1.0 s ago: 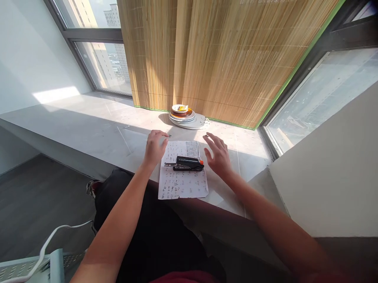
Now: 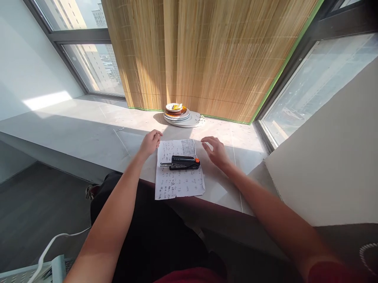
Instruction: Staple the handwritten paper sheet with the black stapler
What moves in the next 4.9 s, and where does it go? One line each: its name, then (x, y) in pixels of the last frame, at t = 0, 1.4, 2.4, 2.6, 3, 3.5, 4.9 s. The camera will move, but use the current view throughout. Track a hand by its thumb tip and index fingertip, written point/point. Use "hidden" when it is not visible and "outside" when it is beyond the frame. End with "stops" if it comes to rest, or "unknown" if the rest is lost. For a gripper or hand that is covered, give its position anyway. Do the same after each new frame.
black stapler: (184, 163) (191, 155) (191, 155) (191, 155) (191, 154) (193, 156) (205, 169)
handwritten paper sheet: (180, 172) (180, 172) (180, 172) (180, 172) (180, 172) (180, 172) (206, 177)
left hand: (162, 134)/(162, 137) (179, 156)/(180, 155) (177, 158)/(177, 158) (179, 156)/(177, 151) (178, 157)/(176, 153) (172, 157)/(172, 158) (168, 150)/(170, 149)
right hand: (203, 143)/(199, 143) (190, 158)/(188, 149) (191, 159)/(188, 150) (191, 158)/(188, 150) (191, 159)/(188, 151) (191, 158)/(190, 150) (208, 159)/(209, 160)

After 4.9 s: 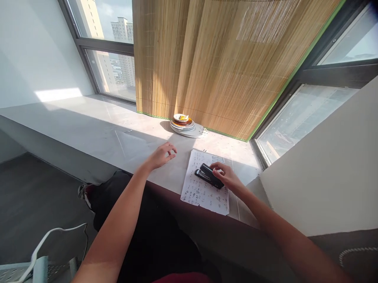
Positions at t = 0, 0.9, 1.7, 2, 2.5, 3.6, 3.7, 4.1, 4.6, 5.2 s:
black stapler: (209, 176) (172, 163) (181, 164) (181, 164) (179, 164) (183, 160) (183, 159) (184, 158) (182, 163) (183, 164)
handwritten paper sheet: (206, 185) (168, 172) (179, 172) stops
left hand: (175, 155)/(176, 154) (164, 142)/(165, 142) (169, 158)/(171, 156) (167, 157)/(171, 157) (163, 154)/(167, 152) (171, 150)/(175, 150) (170, 151)/(174, 151) (167, 149)/(169, 150) (182, 154)/(179, 154) (175, 147)/(174, 150)
right hand: (210, 168)/(211, 169) (165, 150)/(165, 140) (182, 170)/(181, 160) (187, 160)/(184, 155) (190, 159)/(184, 160) (187, 166)/(181, 167) (188, 165)/(182, 166) (190, 163)/(187, 163) (182, 164)/(184, 155) (204, 150)/(202, 151)

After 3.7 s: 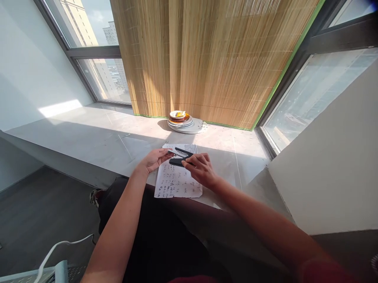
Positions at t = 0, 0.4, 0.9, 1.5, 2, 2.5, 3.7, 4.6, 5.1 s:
black stapler: (183, 158) (185, 156) (182, 162) (184, 163) (184, 163) (184, 163) (187, 156) (189, 155) (197, 154)
left hand: (168, 151)/(172, 151) (165, 149)/(167, 150) (178, 154)/(176, 153) (172, 146)/(171, 149) (166, 146)/(169, 142) (159, 145)/(165, 143) (176, 152)/(173, 150) (181, 157)/(179, 155) (176, 158)/(177, 158)
right hand: (187, 164)/(181, 166) (189, 161)/(185, 162) (180, 163)/(181, 154) (203, 146)/(201, 147) (206, 149)/(203, 151) (205, 150)/(199, 148) (188, 159)/(186, 151) (189, 158)/(187, 151) (196, 156)/(195, 150)

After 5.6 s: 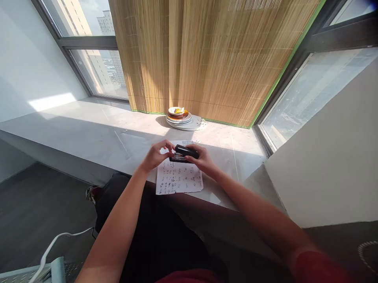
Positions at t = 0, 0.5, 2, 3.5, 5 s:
black stapler: (185, 153) (187, 163) (180, 164) (214, 156) (208, 160)
left hand: (176, 152)/(173, 150) (168, 142)/(166, 142) (167, 154)/(169, 153) (192, 173)/(208, 169) (197, 176)/(211, 168)
right hand: (184, 156)/(184, 149) (186, 169)/(190, 166) (176, 154)/(173, 153) (210, 157)/(204, 151) (207, 159)/(200, 156)

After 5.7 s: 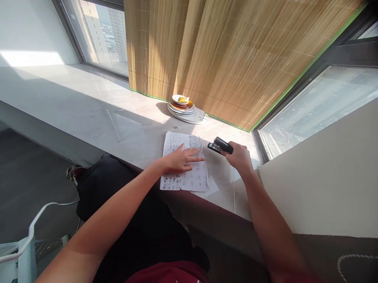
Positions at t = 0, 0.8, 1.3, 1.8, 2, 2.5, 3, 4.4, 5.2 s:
black stapler: (221, 146) (183, 153) (183, 152) (184, 153) (181, 154) (179, 154) (179, 154) (187, 144) (192, 152)
left hand: (191, 165)/(205, 161) (167, 140)/(171, 140) (165, 136)/(169, 138) (167, 129)/(171, 130) (170, 128)/(173, 130) (172, 128)/(178, 131) (168, 129)/(173, 131) (168, 136)/(172, 135) (190, 143)/(187, 143)
right hand: (223, 151)/(225, 151) (194, 151)/(188, 152) (183, 155)/(181, 149) (185, 155)/(182, 150) (183, 157)/(180, 150) (181, 157)/(178, 149) (180, 156)/(177, 150) (194, 148)/(189, 143) (190, 147)/(189, 148)

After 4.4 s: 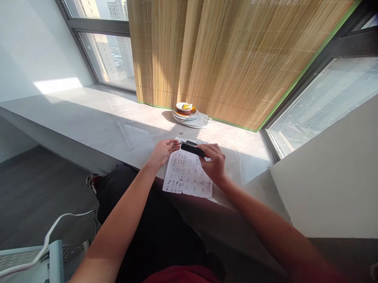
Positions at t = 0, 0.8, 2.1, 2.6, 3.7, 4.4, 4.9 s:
black stapler: (193, 149) (198, 156) (195, 156) (196, 152) (204, 151) (206, 152) (199, 157)
left hand: (175, 142)/(178, 141) (195, 148)/(193, 148) (177, 134)/(176, 134) (189, 152)/(186, 148) (189, 153)/(189, 151) (189, 153)/(187, 149) (180, 140)/(180, 139)
right hand: (200, 152)/(195, 148) (196, 151)/(195, 152) (208, 140)/(203, 140) (194, 156)/(194, 150) (195, 155)/(195, 149) (193, 156)/(193, 149) (194, 162)/(192, 155)

